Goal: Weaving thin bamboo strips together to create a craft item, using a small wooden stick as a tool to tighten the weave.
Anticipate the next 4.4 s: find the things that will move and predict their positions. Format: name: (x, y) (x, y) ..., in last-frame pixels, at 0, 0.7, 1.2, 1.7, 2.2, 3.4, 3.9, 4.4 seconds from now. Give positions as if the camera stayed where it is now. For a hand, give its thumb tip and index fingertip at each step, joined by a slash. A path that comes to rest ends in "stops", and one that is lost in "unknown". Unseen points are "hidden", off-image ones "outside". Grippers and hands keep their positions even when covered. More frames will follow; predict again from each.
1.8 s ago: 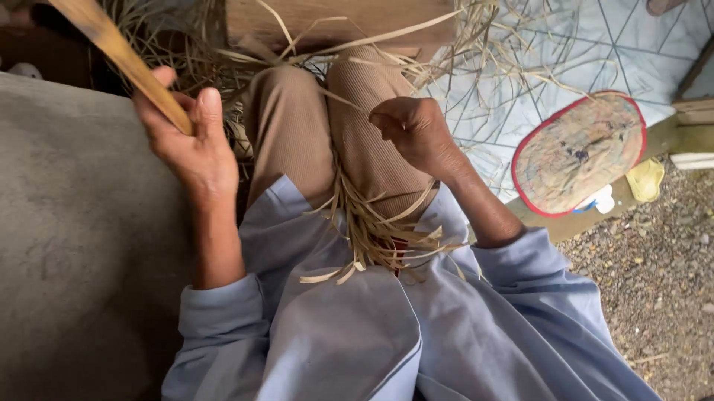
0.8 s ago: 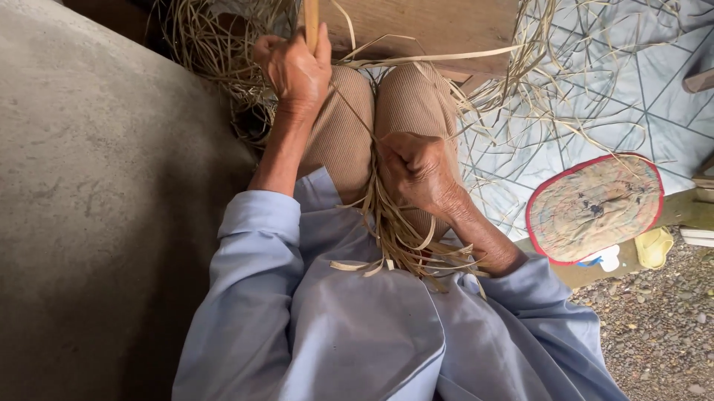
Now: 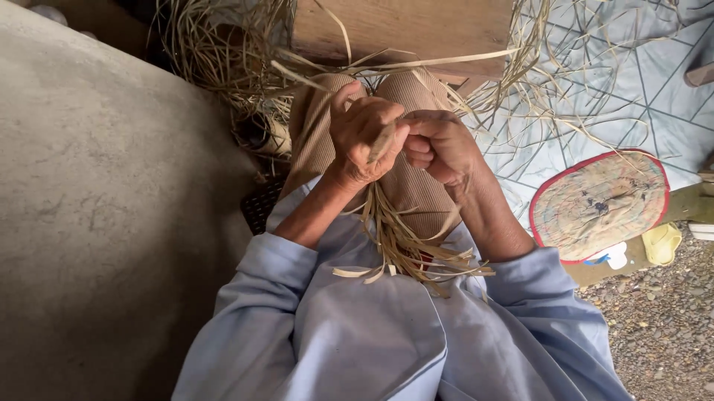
flat wooden stick: (382, 143) (273, 24) (398, 84) (304, 32) (336, 81) (397, 63) (266, 25) (402, 147)
thin bamboo strip: (318, 86) (344, 111) (318, 96) (356, 122) (289, 56) (308, 66) (359, 129) (336, 103)
left hand: (411, 122)/(402, 118) (289, 28)/(292, 60) (399, 112)/(372, 137) (311, 39)/(301, 60) (374, 103)/(375, 100) (396, 87)/(379, 114) (281, 28)/(267, 49) (425, 146)/(420, 137)
right hand: (403, 126)/(410, 134) (378, 144)/(395, 169) (386, 142)/(391, 154) (393, 154)/(389, 169) (381, 124)/(376, 125) (393, 148)/(401, 169) (444, 191)/(438, 193) (418, 146)/(417, 151)

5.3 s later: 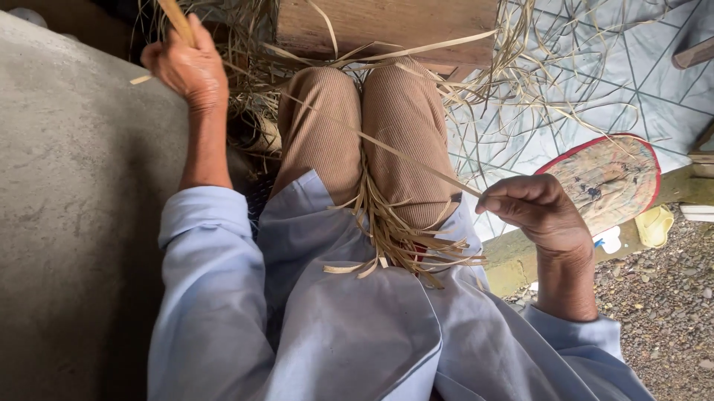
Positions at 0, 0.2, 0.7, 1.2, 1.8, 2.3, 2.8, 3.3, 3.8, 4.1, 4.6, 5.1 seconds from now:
flat wooden stick: (178, 22) (262, 27) (341, 52) (312, 45) (143, 55) (408, 156) (298, 49) (253, 29) (372, 60) (256, 29) (381, 91) (296, 43)
thin bamboo strip: (357, 131) (366, 116) (388, 141) (467, 123) (303, 73) (299, 72) (367, 118) (365, 116) (264, 93) (382, 135) (408, 137) (391, 121)
left hand: (202, 13)/outside (286, 35)/(285, 67) (351, 65)/(345, 93) (297, 59)/(285, 57) outside/(148, 14) (419, 133)/(418, 129) (324, 48)/(319, 62) (282, 30)/(280, 67) (380, 86)/(363, 106) (276, 39)/(272, 68) (394, 105)/(384, 105) (320, 51)/(303, 69)
right hand: (482, 202)/(476, 203) (449, 174)/(448, 184) (442, 189)/(436, 192) (489, 121)/(487, 119) (447, 140)/(446, 142) (418, 134)/(417, 143) (402, 154)/(401, 164) (446, 175)/(447, 188) (413, 172)/(415, 185) (512, 205)/(505, 203) (418, 144)/(417, 150) (429, 149)/(428, 157)

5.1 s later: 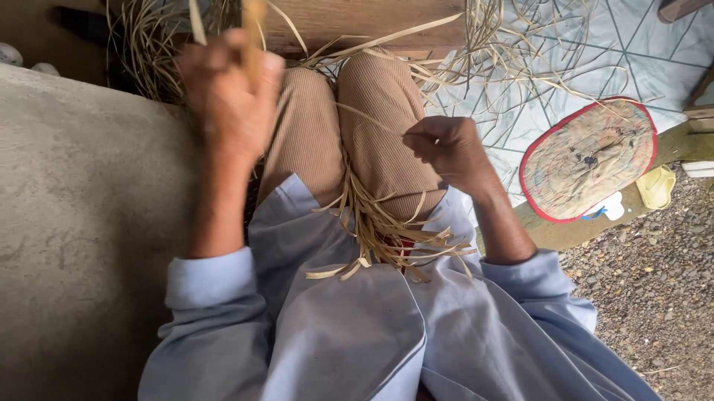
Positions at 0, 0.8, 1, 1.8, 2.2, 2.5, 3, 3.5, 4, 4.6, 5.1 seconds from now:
flat wooden stick: (253, 47) (219, 37) (273, 31) (318, 93) (336, 111) (394, 91) (264, 34) (399, 138) (212, 39) (295, 85) (370, 76)
thin bamboo strip: (363, 115) (342, 132) (361, 113) (344, 101) (233, 172) (233, 181) (345, 131) (213, 171) (361, 141) (419, 75) (461, 109)
left hand: (279, 52)/(265, 73) (241, 40)/(236, 66) (272, 52)/(264, 59) (367, 118)/(364, 116) (372, 126)/(377, 140) (397, 120)/(378, 134) (278, 37)/(272, 64) (399, 129)/(408, 108) (231, 28)/(244, 57) (332, 88)/(341, 99) (390, 89)/(384, 108)
right hand: (406, 139)/(407, 147) (447, 185)/(444, 180) (422, 158)/(423, 164) (371, 136)/(362, 147) (392, 124)/(388, 130) (383, 144)/(391, 156) (406, 175)/(407, 183) (409, 145)/(405, 152) (396, 168)/(395, 175) (459, 91)/(464, 92) (395, 117)/(400, 118)

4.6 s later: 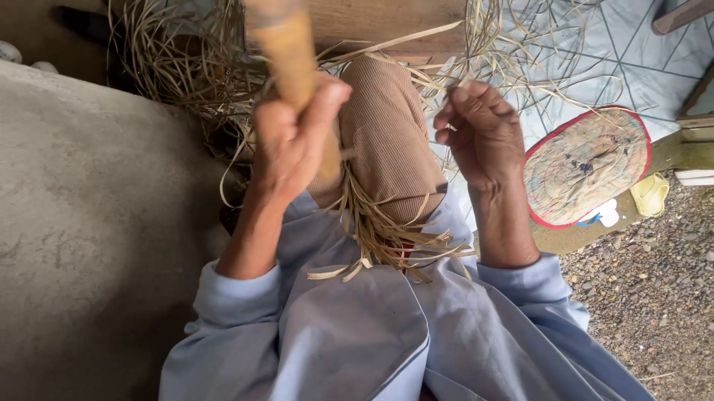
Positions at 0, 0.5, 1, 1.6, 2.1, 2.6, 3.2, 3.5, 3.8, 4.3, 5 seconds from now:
flat wooden stick: (296, 84) (369, 77) (196, 60) (361, 87) (368, 82) (355, 48) (325, 53) (231, 47) (321, 83) (356, 94) (337, 29)
thin bamboo strip: (418, 76) (459, 110) (415, 88) (394, 122) (383, 122) (480, 10) (374, 110) (349, 91) (367, 112) (373, 124) (393, 107)
left hand: (333, 86)/(341, 98) (389, 90)/(383, 108) (205, 50)/(214, 84) (373, 119)/(353, 138) (367, 98)/(358, 109) (345, 81)/(336, 76) (350, 77)/(354, 85) (271, 49)/(278, 58) (357, 98)/(355, 106) (380, 119)/(372, 125) (338, 42)/(335, 33)
right hand: (457, 93)/(462, 94) (394, 117)/(399, 118) (576, 110)/(592, 118) (436, 121)/(430, 122) (409, 130)/(407, 129) (616, 74)/(602, 88) (398, 128)/(401, 136) (464, 141)/(463, 151) (446, 125)/(434, 112) (394, 149)/(384, 136) (409, 117)/(404, 118)

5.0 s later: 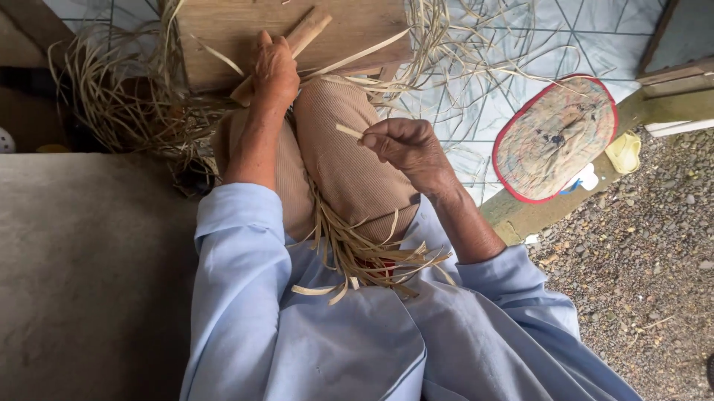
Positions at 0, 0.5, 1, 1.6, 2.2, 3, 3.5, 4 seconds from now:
flat wooden stick: (284, 53) (273, 100) stops
thin bamboo strip: (350, 131) (355, 151) (333, 162) (339, 180) (323, 172) (339, 185) (354, 206) (352, 210)
left hand: (290, 64)/(284, 55) (357, 148)/(347, 142) (274, 141)/(277, 148) (338, 181)/(334, 174) (224, 167)/(230, 167) (333, 185)/(338, 187) (356, 212)/(356, 206) (352, 211)/(352, 208)
right hand: (367, 139)/(364, 140) (359, 156)/(357, 157) (349, 181)/(348, 170) (338, 186)/(333, 178) (353, 185)/(352, 174) (345, 186)/(344, 187) (359, 203)/(360, 203) (350, 207)/(354, 204)

